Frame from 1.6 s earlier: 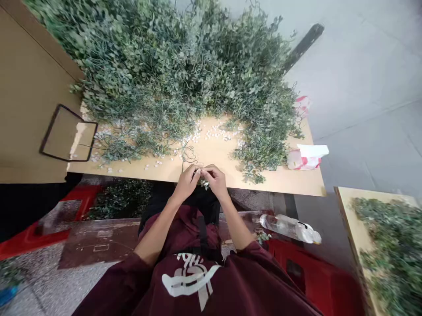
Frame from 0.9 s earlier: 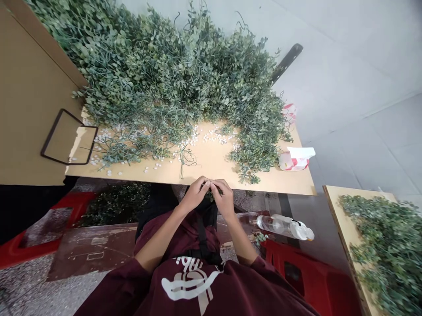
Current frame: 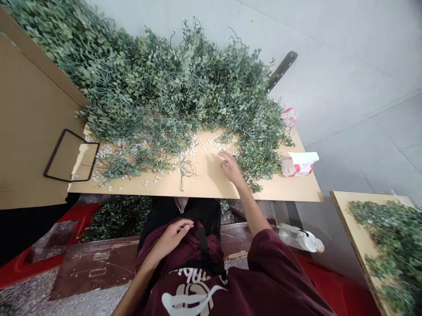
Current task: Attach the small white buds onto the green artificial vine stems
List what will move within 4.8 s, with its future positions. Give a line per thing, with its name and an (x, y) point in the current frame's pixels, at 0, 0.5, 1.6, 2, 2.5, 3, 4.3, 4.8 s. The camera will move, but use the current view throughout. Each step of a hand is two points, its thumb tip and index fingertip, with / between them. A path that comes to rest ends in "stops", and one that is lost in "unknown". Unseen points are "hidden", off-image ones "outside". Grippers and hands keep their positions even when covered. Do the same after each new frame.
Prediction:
green leafy vine sprig: (226, 139) (226, 135) (193, 218) (192, 227) (198, 235) (208, 225) (170, 241) (187, 241)
small white bud: hidden hidden hidden hidden hidden hidden (203, 159) (204, 209)
left hand: (190, 225)/(194, 224) (183, 222)/(188, 222) (193, 217)/(192, 218) (196, 220)/(196, 224) (190, 215)/(192, 218) (192, 216)/(193, 209) (177, 201)/(178, 210) (192, 209)/(191, 223)
right hand: (222, 162)/(217, 154) (229, 132)/(224, 132) (196, 216)/(192, 216) (196, 217)/(196, 222) (195, 224)/(199, 228) (198, 208)/(200, 216) (200, 159)/(200, 160) (204, 208)/(203, 208)

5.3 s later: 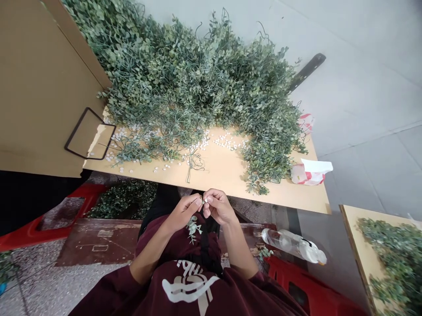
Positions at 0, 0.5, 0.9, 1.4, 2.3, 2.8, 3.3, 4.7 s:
green leafy vine sprig: (193, 226) (201, 173) (203, 171) (203, 171) (203, 171) (203, 172) (202, 173) (203, 176)
small white bud: (206, 199) (211, 155) (213, 154) (212, 155) (210, 155) (211, 155) hidden (203, 177)
left hand: (202, 200)/(201, 213) (208, 152)/(207, 159) (210, 154)/(209, 161) (210, 153)/(210, 161) (209, 154)/(209, 162) (209, 154)/(209, 162) (207, 155)/(206, 163) (205, 178)/(207, 177)
right hand: (207, 198)/(204, 201) (211, 149)/(213, 154) (212, 151)/(213, 155) (212, 152)/(213, 155) (211, 151)/(211, 155) (211, 153)/(211, 153) (209, 156)/(207, 156) (215, 171)/(213, 170)

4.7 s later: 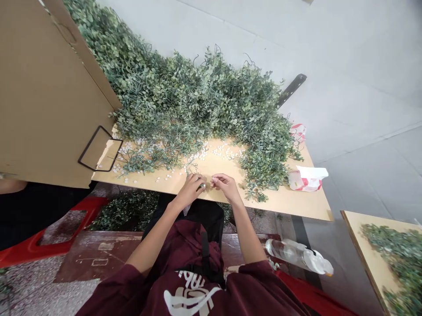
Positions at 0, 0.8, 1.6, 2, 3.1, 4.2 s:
green leafy vine sprig: (203, 184) (197, 182) (194, 181) stops
small white bud: (203, 185) (198, 180) stops
left hand: (205, 187)/(206, 186) (202, 181)/(205, 181) (199, 177)/(200, 179) stops
right hand: (214, 179)/(212, 178) (208, 177)/(208, 177) (204, 177)/(204, 178) (204, 176)/(204, 177) (202, 177)/(202, 178) (224, 161)/(222, 162)

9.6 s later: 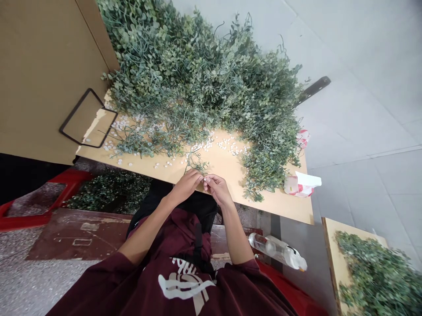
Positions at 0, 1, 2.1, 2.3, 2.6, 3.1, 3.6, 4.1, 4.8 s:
small white bud: (205, 178) (206, 180) (206, 180) (206, 180) (206, 180) (206, 181) (205, 181) (215, 179) (212, 179)
right hand: (206, 179)/(205, 180) (207, 179)/(205, 179) (207, 178)/(205, 180) (206, 179)/(204, 180) (207, 178)/(205, 180) (206, 179)/(204, 179) (205, 180)/(205, 180) (215, 180)/(214, 177) (215, 179)/(212, 178)

